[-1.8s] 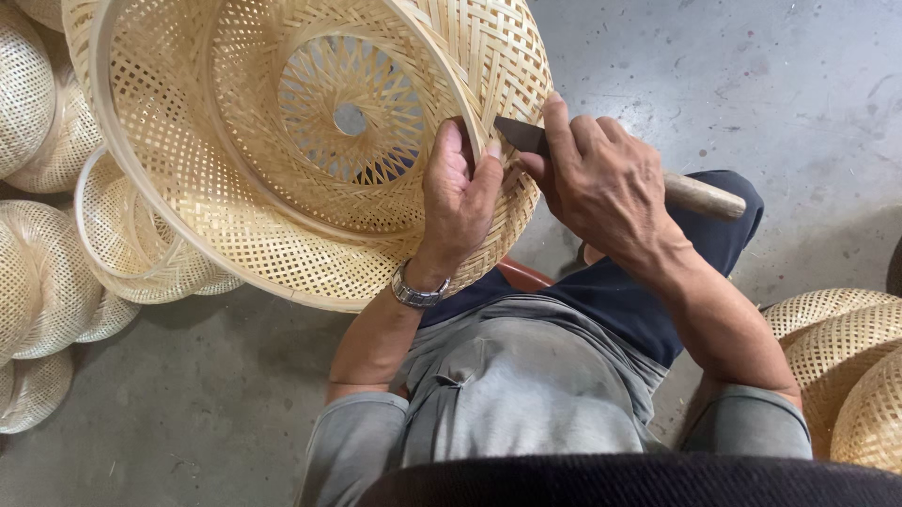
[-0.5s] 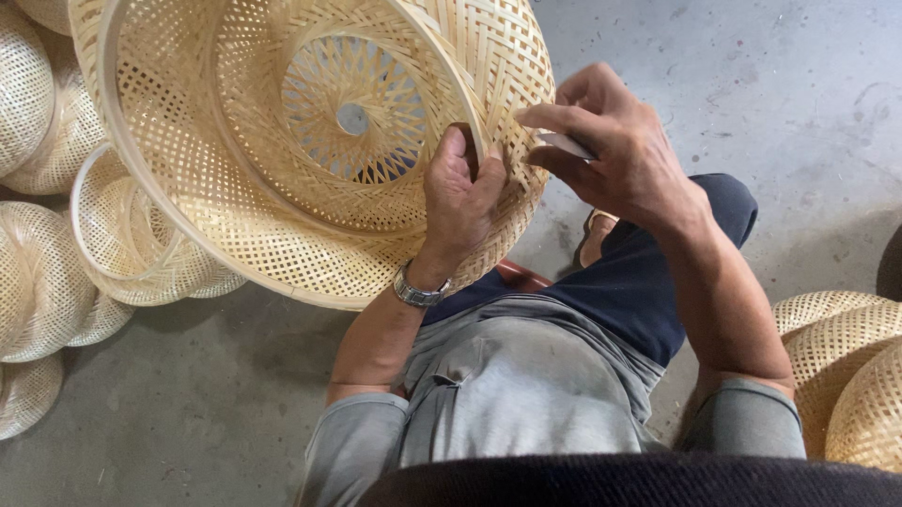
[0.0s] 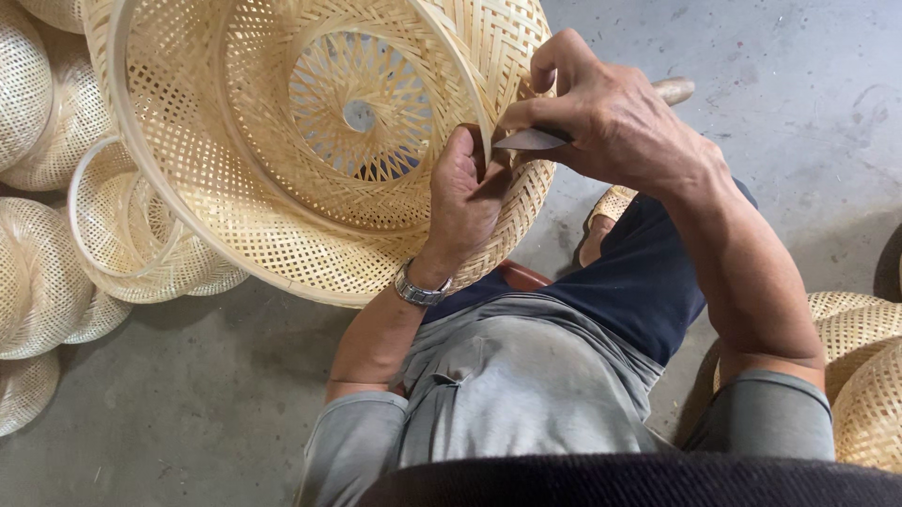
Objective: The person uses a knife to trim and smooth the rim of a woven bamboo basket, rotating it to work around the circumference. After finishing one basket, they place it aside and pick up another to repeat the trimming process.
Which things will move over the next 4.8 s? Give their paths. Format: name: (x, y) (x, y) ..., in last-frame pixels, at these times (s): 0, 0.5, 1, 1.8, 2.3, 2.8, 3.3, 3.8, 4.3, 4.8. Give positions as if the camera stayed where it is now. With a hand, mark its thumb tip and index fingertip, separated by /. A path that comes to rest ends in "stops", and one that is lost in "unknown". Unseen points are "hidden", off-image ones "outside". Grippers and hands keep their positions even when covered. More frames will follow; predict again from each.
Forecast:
wooden-handled knife: (592, 118) (587, 116) (584, 119) (587, 149) (598, 152) (594, 139) (594, 139) (597, 141) (584, 169) (585, 161)
left hand: (514, 154)/(509, 133) (516, 151)/(508, 125) (516, 151)/(510, 121) (500, 144)/(498, 112) (507, 150)/(504, 123) (516, 166)/(502, 126) (514, 160)/(505, 128) (496, 147)/(492, 118) stops
right hand: (515, 163)/(510, 127) (511, 160)/(513, 124) (514, 161)/(514, 128) (535, 161)/(541, 115) (523, 172)/(507, 136) (517, 175)/(502, 140) (520, 174)/(509, 138) (548, 139)/(565, 97) (519, 171)/(515, 128) (526, 163)/(525, 120)

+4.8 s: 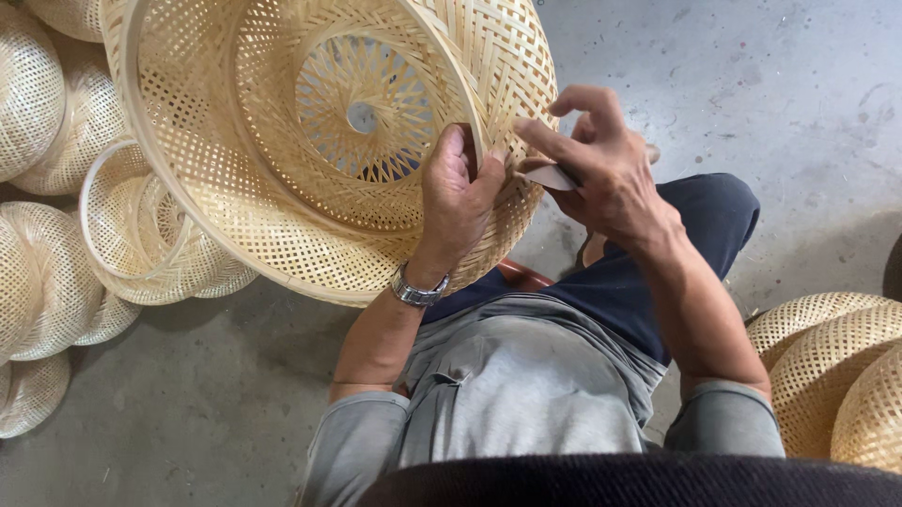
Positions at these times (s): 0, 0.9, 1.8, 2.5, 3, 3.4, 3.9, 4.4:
wooden-handled knife: (581, 169) (586, 134) (655, 133) (674, 126) (680, 111) (603, 107) (606, 64) (600, 51)
left hand: (499, 150)/(497, 125) (502, 144)/(498, 109) (504, 128)/(503, 114) (507, 126)/(504, 121) (508, 126)/(504, 123) (511, 127)/(511, 123) (515, 130)/(512, 125) (521, 131)/(516, 124)
right hand: (523, 170)/(521, 128) (524, 144)/(548, 61) (541, 145)/(572, 69) (547, 138)/(585, 94) (559, 126)/(574, 46) (543, 143)/(536, 89) (541, 133)/(519, 84) (530, 125)/(517, 85)

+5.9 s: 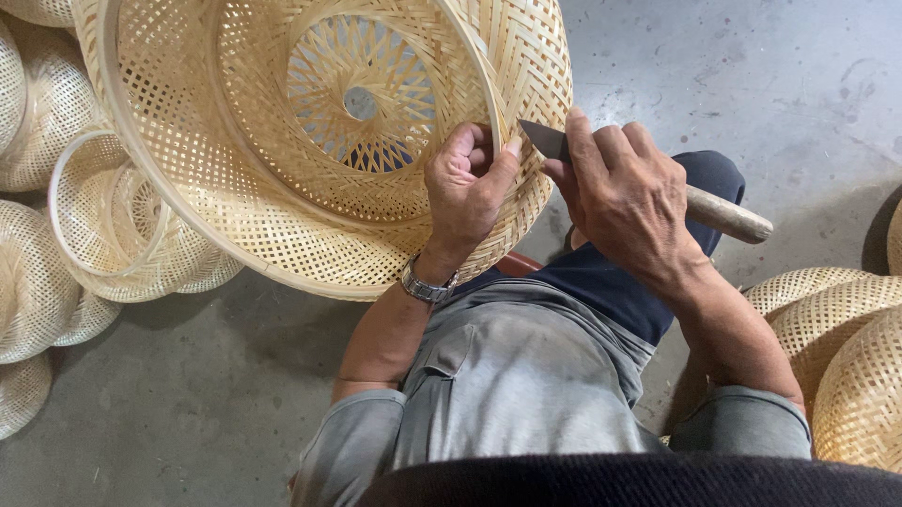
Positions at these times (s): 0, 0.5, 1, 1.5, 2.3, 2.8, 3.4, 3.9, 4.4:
large woven bamboo basket: (327, 117) (327, 115) (331, 115) (329, 114) (325, 113) (333, 107) (348, 103) (344, 105) (337, 104)
wooden-handled knife: (644, 177) (627, 180) (632, 186) (642, 184) (639, 171) (633, 148) (645, 136) (640, 119) (668, 136)
right hand: (544, 171)/(574, 113) (536, 162)/(564, 108) (539, 172)/(563, 125) (541, 171)/(566, 122) (542, 163)/(559, 116) (543, 158)/(569, 122) (551, 153)/(581, 117) (553, 146)/(587, 91) (573, 154)/(596, 86)

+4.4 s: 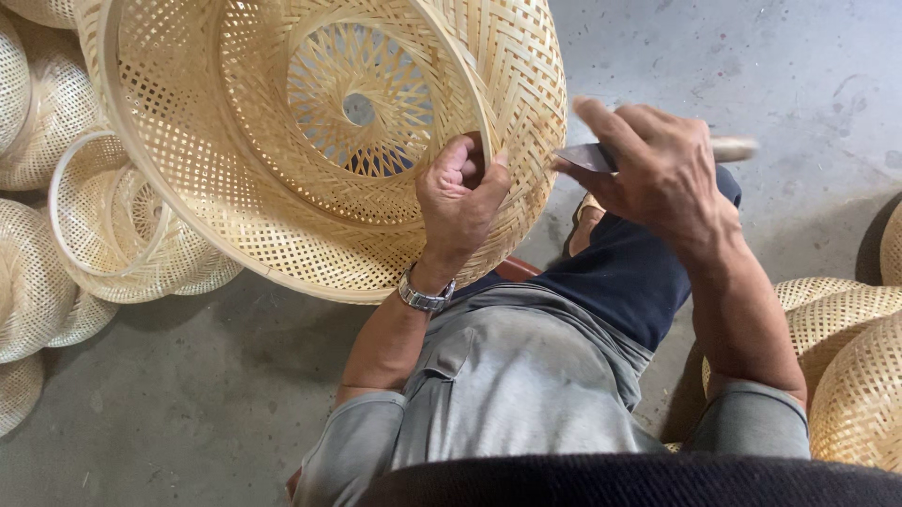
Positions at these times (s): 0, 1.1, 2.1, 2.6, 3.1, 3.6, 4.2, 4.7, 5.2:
wooden-handled knife: (648, 154) (606, 99) (605, 117) (605, 171) (595, 183) (627, 181) (638, 174) (651, 170) (625, 159)
left hand: (503, 158)/(505, 142) (514, 178)/(508, 151) (515, 165)/(510, 147) (502, 155)/(501, 131) stops
right hand: (556, 169)/(577, 103) (538, 157)/(523, 114) (526, 163)/(524, 124) (523, 189)/(523, 123) (509, 213)/(502, 140) (574, 161)/(576, 121) (548, 136)/(586, 159) (554, 137)/(595, 156) (529, 145)/(573, 131)

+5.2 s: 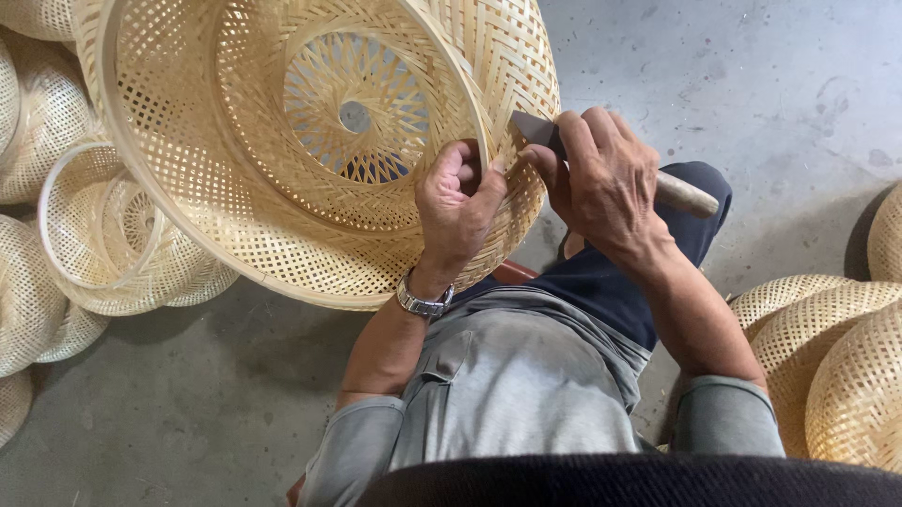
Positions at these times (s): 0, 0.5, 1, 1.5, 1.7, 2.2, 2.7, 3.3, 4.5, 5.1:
large woven bamboo basket: (318, 125) (320, 126) (319, 128) (316, 131) (319, 128) (318, 127) (321, 127) (342, 128) (371, 152) (369, 154)
wooden-handled knife: (615, 162) (584, 152) (601, 113) (595, 111) (587, 149) (608, 151) (614, 156) (610, 160) (642, 139) (713, 139)
left hand: (500, 164)/(500, 146) (502, 161)/(503, 147) (502, 170)/(499, 159) (506, 178)/(500, 158) (502, 168)/(499, 153) (503, 166)/(499, 149) (502, 162)/(497, 135) (516, 160)/(508, 148) (527, 159)/(521, 153) (522, 163)/(515, 154)
right hand: (521, 149)/(564, 135) (520, 173)/(532, 99) (533, 166)/(522, 111) (533, 166)/(525, 111) (534, 168)/(531, 117) (537, 172)/(515, 136) (538, 179)/(514, 145) (549, 193)/(530, 150) (572, 193)/(546, 151) (586, 154)/(617, 91)

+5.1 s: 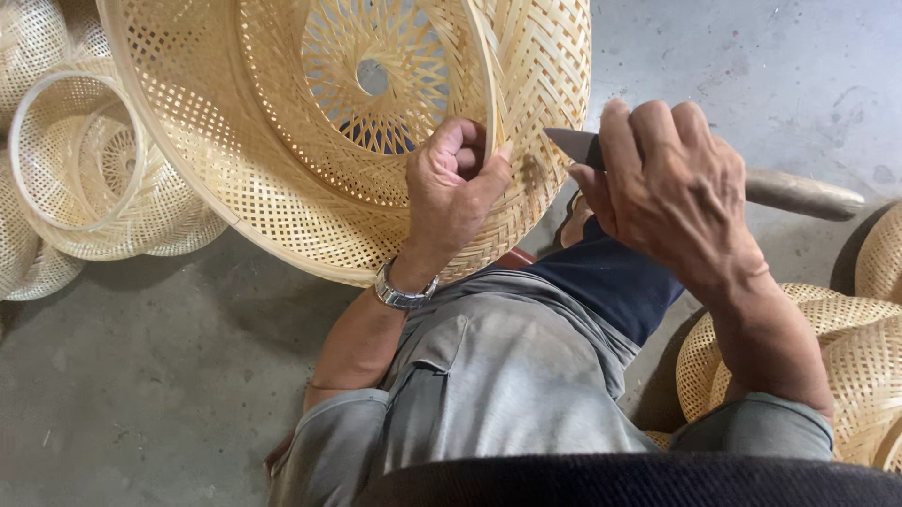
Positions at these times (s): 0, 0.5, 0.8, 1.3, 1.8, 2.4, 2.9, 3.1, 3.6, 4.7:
wooden-handled knife: (702, 173) (704, 176) (703, 175) (686, 177) (688, 187) (666, 202) (659, 205) (661, 213) (670, 217) (675, 227)
left hand: (504, 153)/(499, 142) (514, 153)/(508, 147) (512, 156)/(506, 147) (513, 155)/(508, 144) (513, 155)/(510, 148) (518, 154)/(513, 145) (516, 152)/(513, 144) (517, 151)/(511, 148) (522, 152)/(514, 147) (527, 157)/(519, 149)
right hand: (570, 159)/(617, 100) (547, 169)/(595, 122) (551, 172)/(594, 124) (550, 167)/(597, 141) (550, 165)/(603, 125) (542, 175)/(592, 142) (546, 180)/(592, 125) (549, 184)/(594, 134) (542, 186)/(588, 135) (546, 184)/(587, 138)

